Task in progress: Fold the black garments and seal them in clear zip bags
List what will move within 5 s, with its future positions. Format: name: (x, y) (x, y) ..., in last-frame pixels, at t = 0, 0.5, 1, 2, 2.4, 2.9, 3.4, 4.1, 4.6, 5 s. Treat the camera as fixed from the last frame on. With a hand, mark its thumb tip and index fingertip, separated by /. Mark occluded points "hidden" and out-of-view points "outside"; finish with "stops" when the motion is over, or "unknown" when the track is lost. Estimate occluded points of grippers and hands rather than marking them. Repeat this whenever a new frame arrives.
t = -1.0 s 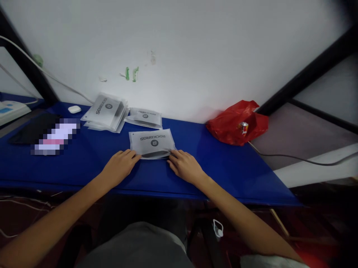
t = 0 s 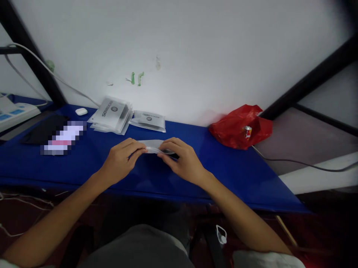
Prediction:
frosted zip bag with logo: (153, 147) (157, 147) (155, 145) (163, 151) (163, 153) (164, 154) (166, 154) (158, 154) (163, 153) (163, 155)
left hand: (145, 148)/(148, 151) (152, 152)/(156, 157) (139, 144)/(143, 149) (147, 148)/(153, 151) (148, 148)/(153, 151) (148, 148)/(154, 152) (150, 151)/(157, 155) (169, 155)/(171, 153) (158, 153)/(162, 154) (157, 154)/(164, 155)
right hand: (159, 153)/(157, 152) (162, 156)/(157, 156) (169, 153)/(164, 153) (178, 150)/(176, 149) (183, 152)/(179, 152) (181, 153)/(178, 152) (181, 155)/(178, 156) (180, 154)/(175, 154) (183, 156)/(174, 157) (179, 158)/(171, 159)

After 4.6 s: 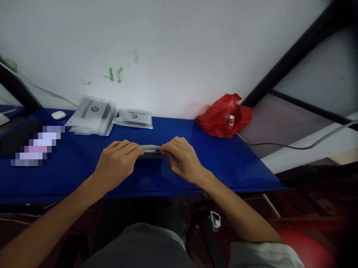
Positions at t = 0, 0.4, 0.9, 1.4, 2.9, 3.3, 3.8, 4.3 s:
left hand: (140, 151)/(146, 152) (140, 151)/(148, 152) (141, 152)/(150, 153) (145, 152)/(148, 152) (134, 151)/(142, 154) (127, 147)/(135, 150) (127, 154)/(125, 145) (123, 153)/(121, 157)
right hand: (167, 150)/(159, 153) (163, 153)/(156, 155) (157, 154)/(160, 156) (156, 152)/(153, 152) (148, 153)/(146, 153) (161, 149)/(159, 151) (170, 151)/(170, 149) (167, 153)/(166, 156)

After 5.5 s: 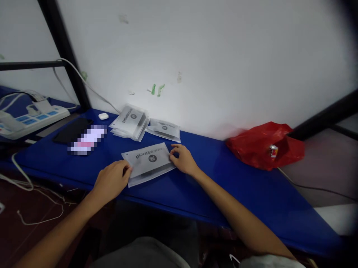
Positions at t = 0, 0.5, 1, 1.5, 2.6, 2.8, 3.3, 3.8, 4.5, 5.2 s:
frosted zip bag with logo: (149, 162) (124, 171) (111, 164) (109, 155) stops
frosted zip bag with logo: (164, 130) (164, 130) (164, 130) (164, 130) (167, 139) (169, 147) (169, 155) (170, 154) (176, 154) (173, 163)
left hand: (129, 167)/(127, 173) (145, 177)/(146, 160) (134, 162)/(131, 149) (130, 153)/(128, 142) (137, 154)/(140, 144) (162, 162)/(168, 155) (163, 160)/(171, 161) (185, 170)/(185, 167) (159, 156)/(158, 158) (175, 162)/(177, 154)
right hand: (171, 156)/(169, 157) (153, 145)/(151, 145) (170, 143)/(168, 140) (175, 141)/(176, 135) (179, 154)/(175, 155) (185, 162)/(178, 162) (193, 169)/(190, 168) (191, 170)/(185, 171) (203, 165)/(197, 166) (192, 163)/(189, 162)

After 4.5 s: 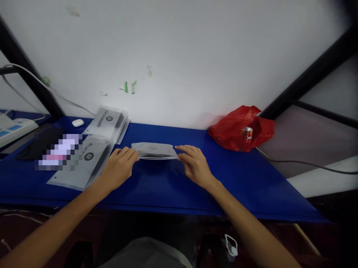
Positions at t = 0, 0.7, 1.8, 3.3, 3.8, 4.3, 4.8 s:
frosted zip bag with logo: (155, 151) (155, 160) (165, 172) (137, 141) stops
left hand: (136, 156)/(136, 159) (155, 160)/(157, 151) (137, 151)/(140, 153) (155, 152)/(154, 144) (155, 152)/(154, 145) (154, 151)/(154, 144) (158, 151)/(160, 142)
right hand: (182, 158)/(176, 160) (174, 158)/(171, 157) (174, 156)/(173, 153) (189, 153)/(190, 146) unknown

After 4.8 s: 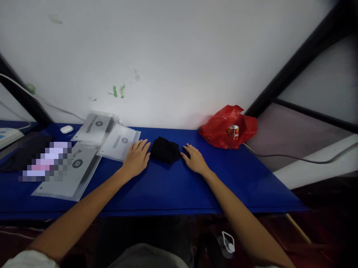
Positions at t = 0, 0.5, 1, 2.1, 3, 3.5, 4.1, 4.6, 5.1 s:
black garment: (165, 150) (164, 152) (162, 154) (158, 160) (159, 152) (160, 151) (162, 167) (160, 152) (160, 157)
left hand: (149, 153)/(151, 144) (172, 164)/(168, 160) (161, 162)/(164, 163) (155, 164)/(146, 158) (143, 157)/(143, 151) (138, 144)/(139, 144) (143, 171)/(143, 168) (144, 161)/(143, 152) (143, 173)/(143, 170)
right hand: (181, 153)/(182, 147) (181, 154)/(182, 147) (181, 155)/(181, 148) (171, 168)/(171, 163) (184, 151)/(182, 152) (175, 144)/(173, 142) (189, 172)/(192, 173) (172, 160)/(171, 155) (183, 175)/(184, 175)

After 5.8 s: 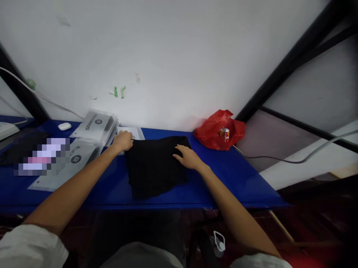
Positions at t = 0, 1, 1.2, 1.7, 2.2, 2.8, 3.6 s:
black garment: (157, 165) (157, 162) (156, 161) (157, 158) (156, 158) (156, 158) (159, 160)
left hand: (132, 139)/(132, 139) (146, 163)/(144, 159) (139, 188)/(142, 178) (129, 170)/(131, 171) (128, 161)/(132, 153) (124, 170)/(129, 171) (134, 156)/(136, 150)
right hand: (174, 154)/(174, 147) (173, 162)/(173, 157) (172, 184)/(171, 174) (179, 170)/(178, 173) (172, 162)/(170, 157) (179, 172)/(173, 170) (161, 163)/(159, 151)

